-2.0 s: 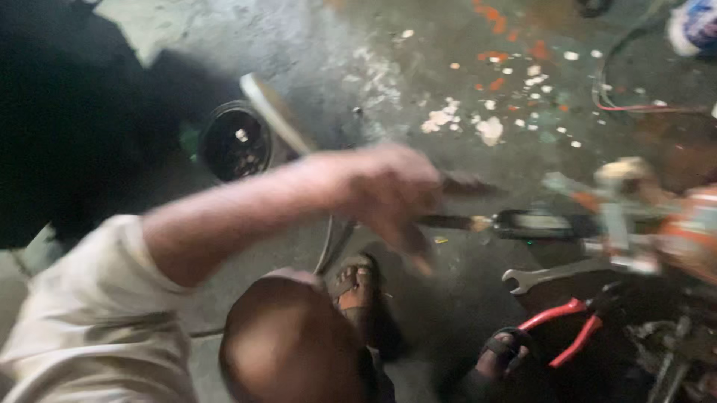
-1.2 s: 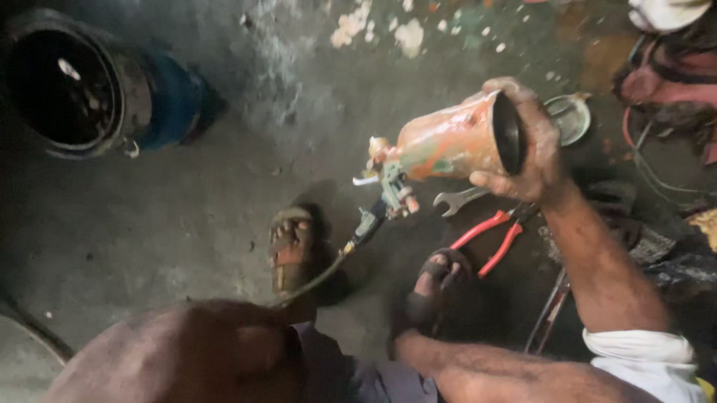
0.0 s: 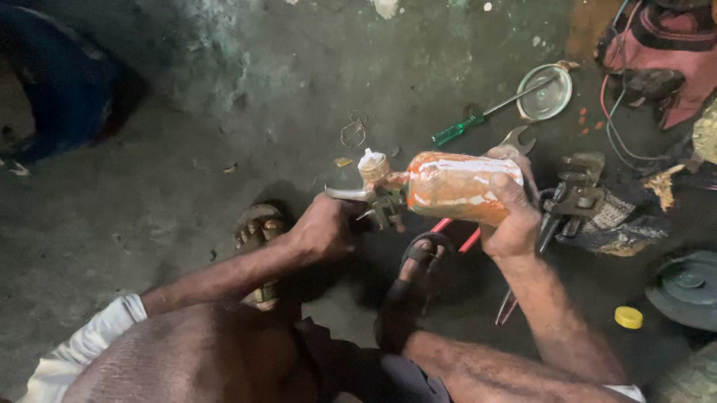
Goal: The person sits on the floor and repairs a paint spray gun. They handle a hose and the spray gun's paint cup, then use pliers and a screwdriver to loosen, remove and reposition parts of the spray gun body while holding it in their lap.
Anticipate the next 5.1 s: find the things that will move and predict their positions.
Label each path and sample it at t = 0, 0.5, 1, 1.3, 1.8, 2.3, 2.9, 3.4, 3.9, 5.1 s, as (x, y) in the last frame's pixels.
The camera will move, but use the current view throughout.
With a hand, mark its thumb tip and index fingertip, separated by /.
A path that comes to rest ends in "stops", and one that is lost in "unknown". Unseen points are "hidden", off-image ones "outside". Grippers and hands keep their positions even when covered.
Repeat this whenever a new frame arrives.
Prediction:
orange-stained paint cup: (465, 188) (478, 185) (475, 197) (473, 211) (481, 205) (472, 217) (480, 205) (478, 211) (482, 205) (480, 222)
small adjustment screw: (399, 225) (411, 224) (400, 222) (398, 235) (403, 235) (400, 240) (403, 236) (401, 233) (403, 235) (402, 243)
right hand: (503, 180)/(495, 153) (507, 229)/(537, 142) (508, 261)/(544, 159) (492, 254)/(501, 187) (512, 243)/(549, 183) (490, 280)/(543, 205) (532, 254)/(556, 179) (522, 246)/(547, 169) (511, 253)/(534, 191) (491, 256)/(514, 229)

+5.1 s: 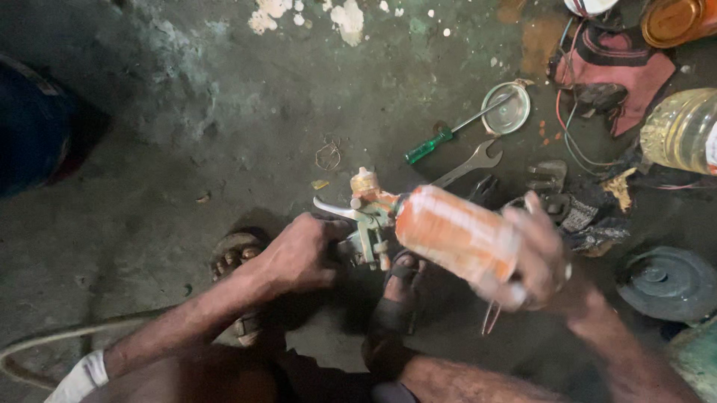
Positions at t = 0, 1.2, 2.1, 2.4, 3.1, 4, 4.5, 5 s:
metal spray gun body: (367, 217) (316, 197) (296, 183) (326, 186) (347, 196) (362, 198) (363, 200) (355, 208)
orange-stained paint cup: (457, 235) (380, 218) (579, 75) (570, 77) stops
pale air hose: (73, 329) (73, 329) (73, 329) (73, 329) (255, 304) (258, 306) (48, 373) (48, 373)
small adjustment screw: (384, 261) (342, 239) (315, 227) (342, 226) (384, 230) (397, 233) (394, 236) (386, 244)
left hand: (330, 268)/(347, 236) (306, 250)/(307, 227) (296, 237)/(289, 203) (320, 250)/(325, 230) (354, 252)/(357, 229) (368, 253)/(370, 240) (367, 257)/(374, 230) (361, 264)/(366, 240)
right hand: (471, 268)/(490, 242) (384, 265)/(420, 200) (561, 96)/(609, 62) (517, 147)/(581, 109) (540, 229)/(582, 207) (522, 214)/(531, 205) (401, 238)/(379, 256) (384, 258)/(393, 264)

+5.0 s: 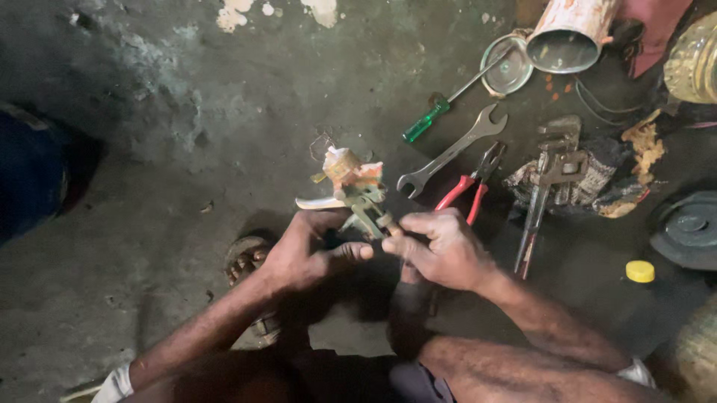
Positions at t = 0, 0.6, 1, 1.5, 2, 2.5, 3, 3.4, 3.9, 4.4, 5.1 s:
metal spray gun body: (356, 197) (356, 195) (353, 195) (325, 182) (307, 164) (257, 120) (187, 152) (294, 118) (316, 123) (330, 126) (337, 128)
pale air hose: (78, 393) (78, 393) (133, 366) (191, 338) (241, 314) (215, 304) (181, 340) (289, 270) (189, 324) (192, 329) (189, 337)
round metal cup lid: (506, 64) (506, 64) (506, 64) (506, 64) (506, 64) (506, 64) (488, 67) (377, 31) stops
green-handled screwdriver: (438, 110) (438, 110) (438, 110) (438, 110) (426, 120) (514, 170) (491, 122) stops
small adjustment screw: (394, 229) (398, 221) (393, 220) (368, 207) (359, 191) (320, 150) (264, 184) (347, 125) (363, 117) (378, 125) (388, 130)
left hand: (370, 254)/(373, 228) (370, 248)/(373, 226) (368, 244)/(360, 221) (348, 233)/(344, 222) (334, 220)/(319, 220) (294, 190)/(284, 192) (247, 211)/(247, 205) (336, 155)/(330, 151) (355, 149)/(347, 141) (371, 154)/(362, 145) (377, 160)/(365, 149)
right hand: (394, 243)/(405, 248) (406, 230)/(399, 224) (393, 230)/(396, 219) (369, 219)/(374, 215) (439, 79)/(459, 69) (527, 119)/(542, 116) (469, 93)/(472, 84) (390, 78)/(381, 55) (366, 124)/(367, 114) (379, 131)/(382, 119) (401, 128)/(390, 127)

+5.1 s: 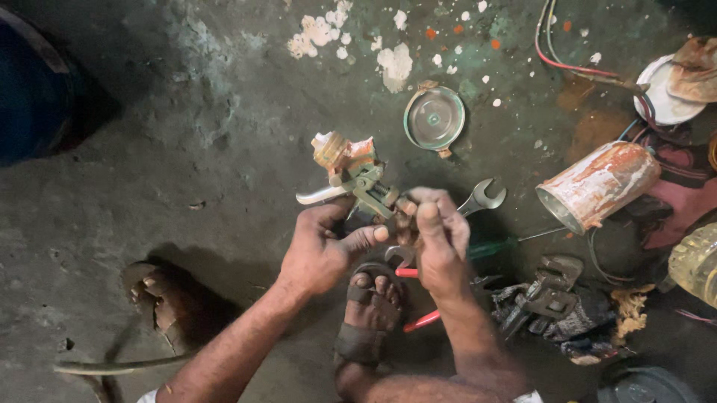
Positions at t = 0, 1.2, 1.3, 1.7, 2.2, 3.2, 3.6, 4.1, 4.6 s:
metal spray gun body: (358, 184) (369, 186) (369, 186) (373, 193) (375, 194) (373, 192) (341, 171) (349, 175) (343, 180)
small adjustment screw: (407, 206) (411, 211) (411, 212) (414, 216) (418, 219) (420, 223) (424, 225) (445, 125) (439, 138)
left hand: (385, 234)/(377, 213) (391, 238)/(381, 209) (391, 238)/(381, 207) (393, 241)/(382, 210) (394, 242)/(384, 214) (391, 243)/(387, 217) (376, 224)/(371, 200) (372, 229)/(371, 205) (369, 231)/(364, 217)
right hand: (420, 212)/(409, 203) (414, 220)/(417, 204) (422, 223)/(419, 204) (417, 224)/(421, 206) (424, 230)/(421, 213) (441, 228)/(429, 216) (431, 228)/(427, 228) (433, 124)/(444, 102) (455, 202)/(469, 198)

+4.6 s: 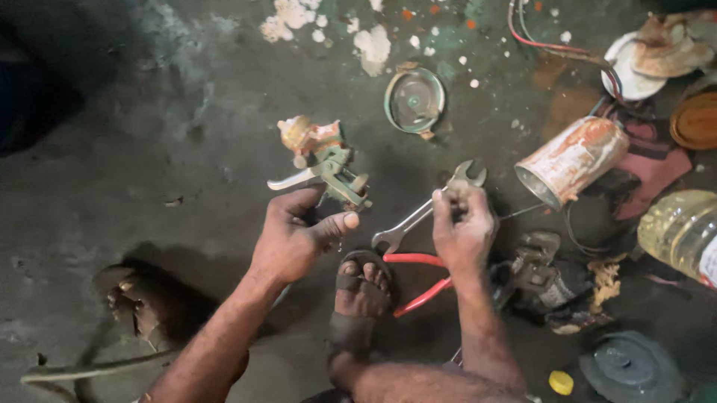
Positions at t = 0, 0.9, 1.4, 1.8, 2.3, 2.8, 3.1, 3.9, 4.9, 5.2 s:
metal spray gun body: (326, 168) (314, 169) (341, 190) (346, 187) (336, 181) (340, 183) (339, 184) (339, 189) (332, 185) (339, 192)
pale air hose: (90, 367) (272, 303) (276, 317) (274, 315) (64, 377) (62, 374) (57, 373) (55, 381) (70, 365) (65, 363)
red-handled pliers: (441, 271) (441, 271) (443, 275) (474, 298) (370, 256) (399, 267) (413, 268) (422, 263) (404, 269) (406, 276)
left hand: (356, 218)/(349, 204) (352, 224)/(343, 207) (366, 246)/(367, 214) (368, 245)/(370, 215) (360, 240)/(363, 211) (361, 242)/(365, 218) (357, 244)/(363, 218) (357, 244)/(345, 230) (332, 234)/(328, 209) (336, 240)/(336, 208)
right hand: (439, 185)/(451, 180) (431, 273)/(453, 272) (431, 282)/(466, 268) (467, 327)/(501, 302) (354, 296)/(372, 265) (402, 326)/(422, 314) (404, 320)/(418, 317) (422, 310)/(427, 285) (418, 312)/(425, 254) (420, 315)/(422, 266)

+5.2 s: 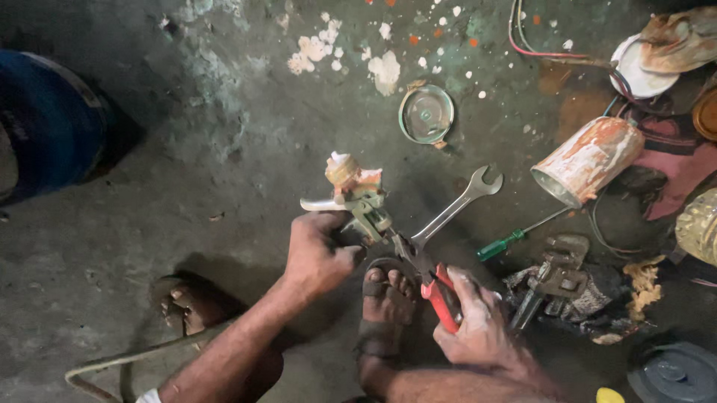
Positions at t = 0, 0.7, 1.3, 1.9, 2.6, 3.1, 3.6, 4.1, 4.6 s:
metal spray gun body: (361, 203) (366, 208) (372, 206) (374, 204) (62, 88) (349, 163) (360, 170) (343, 163) (320, 155)
pale air hose: (129, 356) (127, 351) (132, 352) (133, 343) (167, 274) (140, 335) (319, 315) (317, 312) (302, 307)
red-handled pliers: (430, 283) (427, 298) (434, 291) (432, 301) (495, 345) (473, 326) (456, 319) (449, 321) (454, 319)
thin metal spray gun needle: (391, 231) (394, 241) (398, 238) (398, 242) (464, 255) (423, 245) (408, 246) (396, 247) (401, 243)
left hand: (359, 247)/(358, 217) (363, 247)/(367, 221) (369, 244)/(372, 222) (368, 239)/(372, 215) (169, 139)/(175, 141) (365, 231)/(365, 208) (388, 237)/(385, 216) (375, 223)/(373, 205) (355, 211)/(353, 190)
right hand: (447, 323)/(446, 274) (436, 347)/(423, 297) (439, 320)/(446, 276) (446, 347)/(414, 308) (459, 361)/(453, 305) (478, 363)/(465, 307) (481, 372)/(440, 330) (472, 376)/(436, 329) (476, 372)/(442, 321)

